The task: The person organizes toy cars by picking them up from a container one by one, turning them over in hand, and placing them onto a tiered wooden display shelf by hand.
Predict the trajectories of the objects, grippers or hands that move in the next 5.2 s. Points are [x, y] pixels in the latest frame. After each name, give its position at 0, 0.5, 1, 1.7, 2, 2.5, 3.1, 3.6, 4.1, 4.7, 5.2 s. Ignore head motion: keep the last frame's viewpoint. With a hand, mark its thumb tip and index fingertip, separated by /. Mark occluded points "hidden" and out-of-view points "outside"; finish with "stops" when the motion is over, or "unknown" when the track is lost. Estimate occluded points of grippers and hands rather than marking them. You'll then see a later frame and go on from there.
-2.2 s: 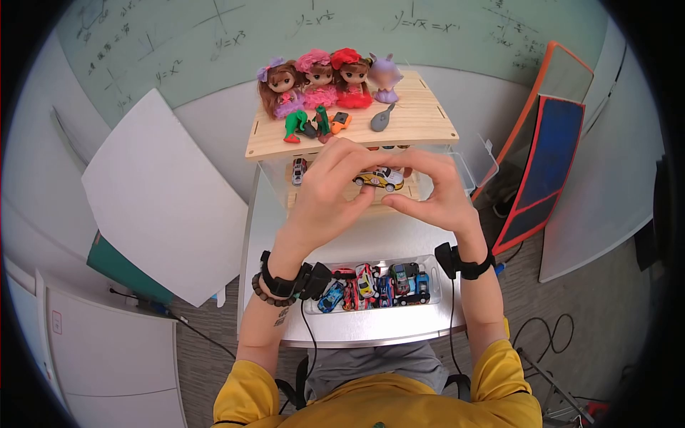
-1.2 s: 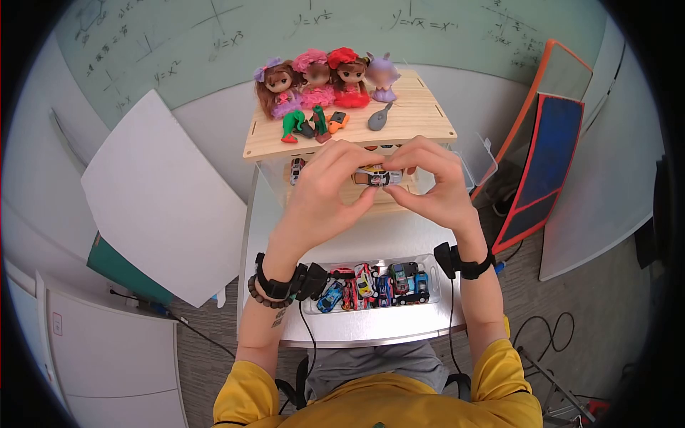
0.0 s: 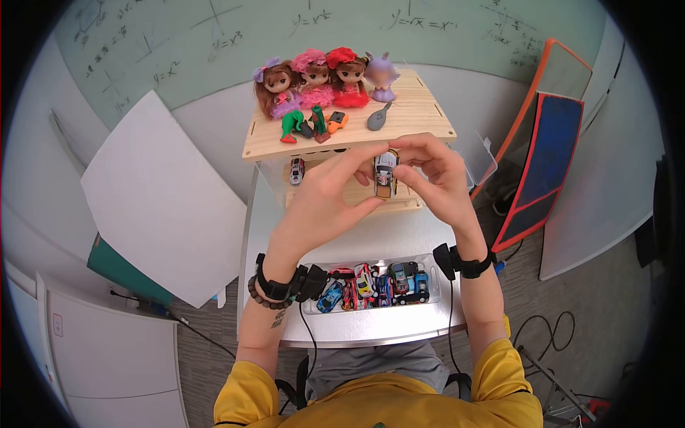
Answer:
white and yellow toy car with gold hood: [385, 173] [390, 176] [380, 185] [377, 184] [384, 174] [376, 184] [368, 218] [309, 194] [311, 180] [311, 173] [310, 171]
left hand: [385, 202]/[386, 147] [390, 200]/[386, 156] [372, 172]/[370, 176] [362, 187]/[378, 161] [362, 183]/[381, 155] [373, 193]/[392, 158] [362, 227]/[381, 198] [237, 188]/[239, 192] [250, 189]/[250, 194] stops
right hand: [396, 171]/[391, 143] [400, 163]/[390, 159] [395, 180]/[394, 198] [396, 202]/[385, 169] [390, 191]/[389, 158] [390, 197]/[378, 158] [375, 226]/[377, 196] [317, 214]/[324, 192] [316, 193]/[326, 177] [315, 187]/[319, 171] [314, 185]/[319, 168]

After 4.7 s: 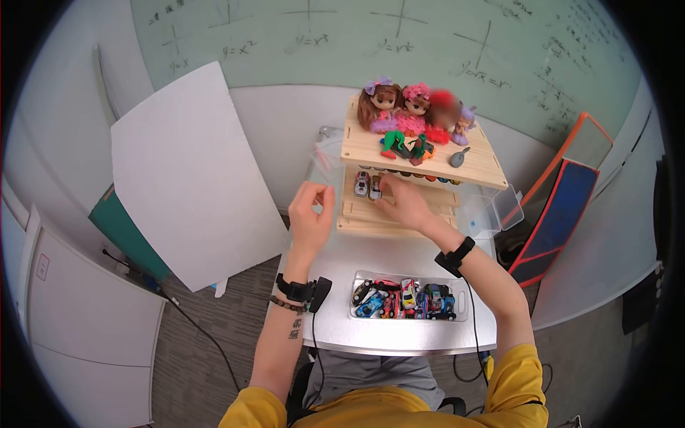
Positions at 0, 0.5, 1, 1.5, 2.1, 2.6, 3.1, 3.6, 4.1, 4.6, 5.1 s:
white, red and yellow toy car: [408, 293] [408, 293] [408, 293] [408, 293] [408, 293] [408, 293] [408, 293] [408, 293] [408, 293] [407, 293] [402, 270]
left hand: [331, 188]/[327, 193] [332, 190]/[327, 194] [333, 191]/[328, 195] [336, 192]/[331, 197] [337, 193]/[333, 198] [342, 196]/[337, 200] [346, 200]/[341, 204] [379, 254]/[377, 247] [395, 290]/[416, 283] [394, 286]/[413, 283] [387, 276]/[404, 259]
right hand: [379, 201]/[385, 187] [379, 199]/[386, 184] [380, 198]/[385, 186] [373, 205]/[386, 185] [367, 198]/[383, 183] [368, 201]/[384, 185] [431, 236]/[428, 228] [461, 273]/[464, 269] [465, 243]/[466, 241] [460, 247]/[460, 246] [458, 247]/[456, 247]

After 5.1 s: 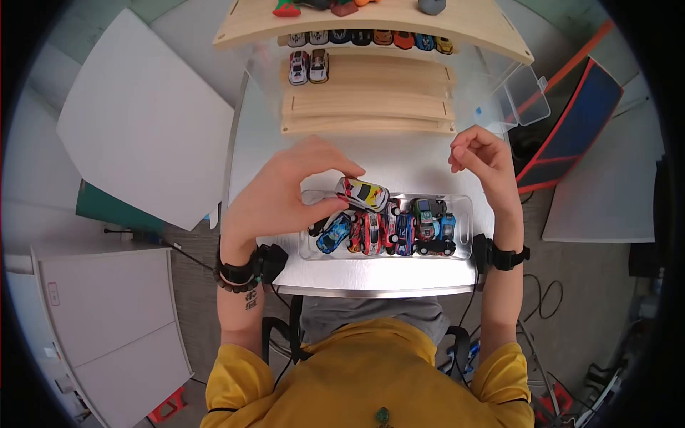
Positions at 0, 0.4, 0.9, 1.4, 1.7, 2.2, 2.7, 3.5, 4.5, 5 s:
white, red and yellow toy car: [363, 194] [368, 200] [365, 189] [366, 194] [369, 199] [372, 206] [376, 215] [373, 190] [372, 186] [373, 180]
left hand: [338, 205]/[360, 178] [341, 208]/[361, 182] [337, 196]/[353, 168] [342, 200]/[357, 176] [344, 204]/[360, 180] [344, 210]/[363, 189] [347, 212]/[371, 195] [340, 194]/[366, 170] [347, 194]/[365, 169] [350, 191]/[365, 164]
right hand: [456, 151]/[454, 150] [459, 146]/[456, 147] [464, 140]/[461, 143] [466, 139]/[462, 141] [469, 139]/[463, 139] [468, 139]/[462, 140] [467, 139]/[462, 140] [468, 142]/[463, 143] [469, 144]/[464, 148] [464, 146]/[459, 149]

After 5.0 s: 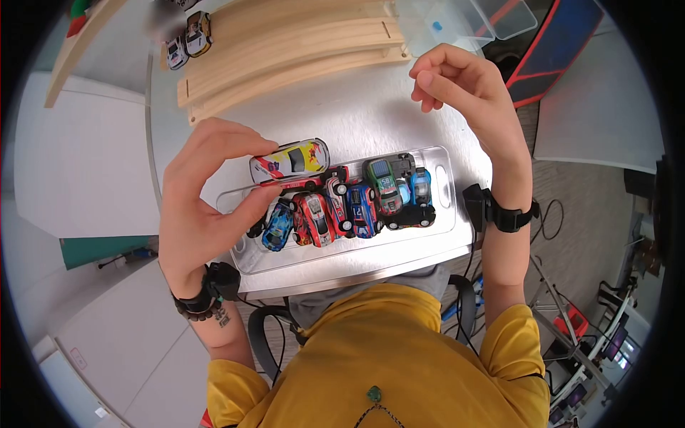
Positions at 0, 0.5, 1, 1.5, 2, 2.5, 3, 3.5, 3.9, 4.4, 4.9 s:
white, red and yellow toy car: [290, 162] [316, 237] [310, 228] [299, 221] [296, 222] [293, 232] [295, 231] [286, 234] [289, 244] [302, 170] [296, 152]
dark blue toy car with red trim: [362, 210] [362, 210] [362, 208] [367, 208] [366, 207] [359, 207] [361, 208] [370, 225] stops
left hand: [265, 186]/[267, 148] [283, 249]/[306, 224] [271, 248]/[297, 220] [264, 242]/[296, 210] [262, 243]/[290, 211] [258, 254]/[286, 224] [261, 253]/[287, 223] [263, 245]/[283, 217] [268, 255]/[286, 211] [272, 175]/[281, 92] [270, 160]/[276, 80]
right hand: [421, 77]/[416, 81] [417, 199]/[408, 192] [411, 219]/[382, 213] [406, 221]/[386, 204] [402, 220]/[381, 198] [404, 240]/[372, 219] [398, 240]/[377, 219] [395, 248]/[365, 226] [373, 263]/[335, 206] [361, 236]/[257, 120] [339, 211]/[265, 116]

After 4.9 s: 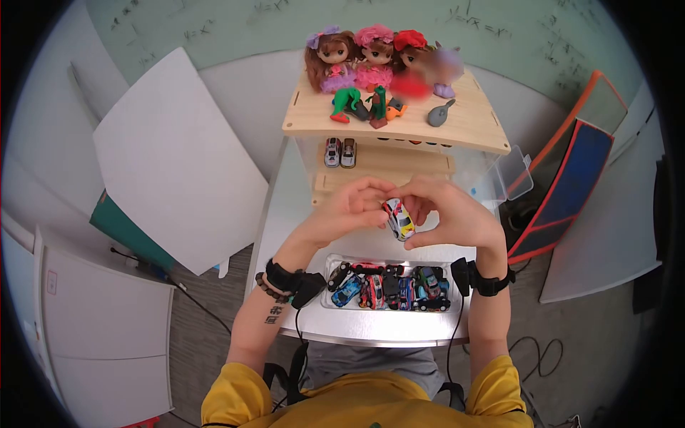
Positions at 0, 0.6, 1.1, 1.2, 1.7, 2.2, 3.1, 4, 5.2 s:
left hand: [387, 217]/[396, 189] [376, 198]/[387, 191] [375, 207]/[378, 196] [376, 208]/[378, 195] [377, 213]/[377, 199] [379, 213]/[376, 202] [374, 202]/[380, 204] [374, 205]/[376, 203] [370, 218]/[390, 200]
right hand: [408, 248]/[394, 199] [405, 235]/[398, 189] [404, 236]/[396, 193] [403, 237]/[394, 193] [403, 237]/[393, 193] [403, 235]/[394, 192] [400, 242]/[391, 194] [401, 240]/[388, 194] [399, 257]/[382, 200]

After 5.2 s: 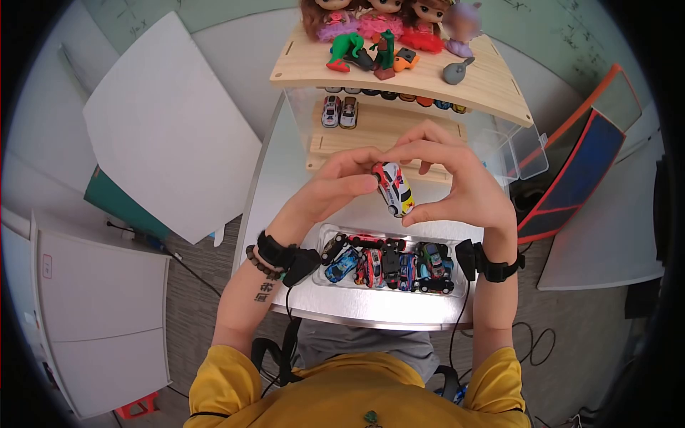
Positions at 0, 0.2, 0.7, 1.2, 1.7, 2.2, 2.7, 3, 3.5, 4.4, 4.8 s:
white, red and yellow toy car: [394, 189] [396, 193] [397, 193] [397, 187] [399, 171] [399, 175] [401, 175] [401, 176] [399, 171] [399, 171] [396, 157]
left hand: [373, 182]/[396, 163] [373, 181]/[396, 164] [375, 176]/[394, 152] [376, 178]/[391, 155] [386, 174]/[386, 161] [390, 174]/[382, 164] [390, 176]/[386, 162] [388, 177]/[384, 171] [388, 175]/[384, 160] [365, 152]/[364, 139] [276, 116]/[285, 132]
right hand: [405, 230]/[388, 161] [408, 232]/[389, 165] [407, 231]/[391, 167] [407, 221]/[393, 159] [409, 200]/[397, 143] [410, 201]/[398, 148] [414, 204]/[398, 150] [412, 203]/[399, 151] [412, 199]/[396, 147] [412, 199]/[399, 146] [403, 189]/[395, 135]

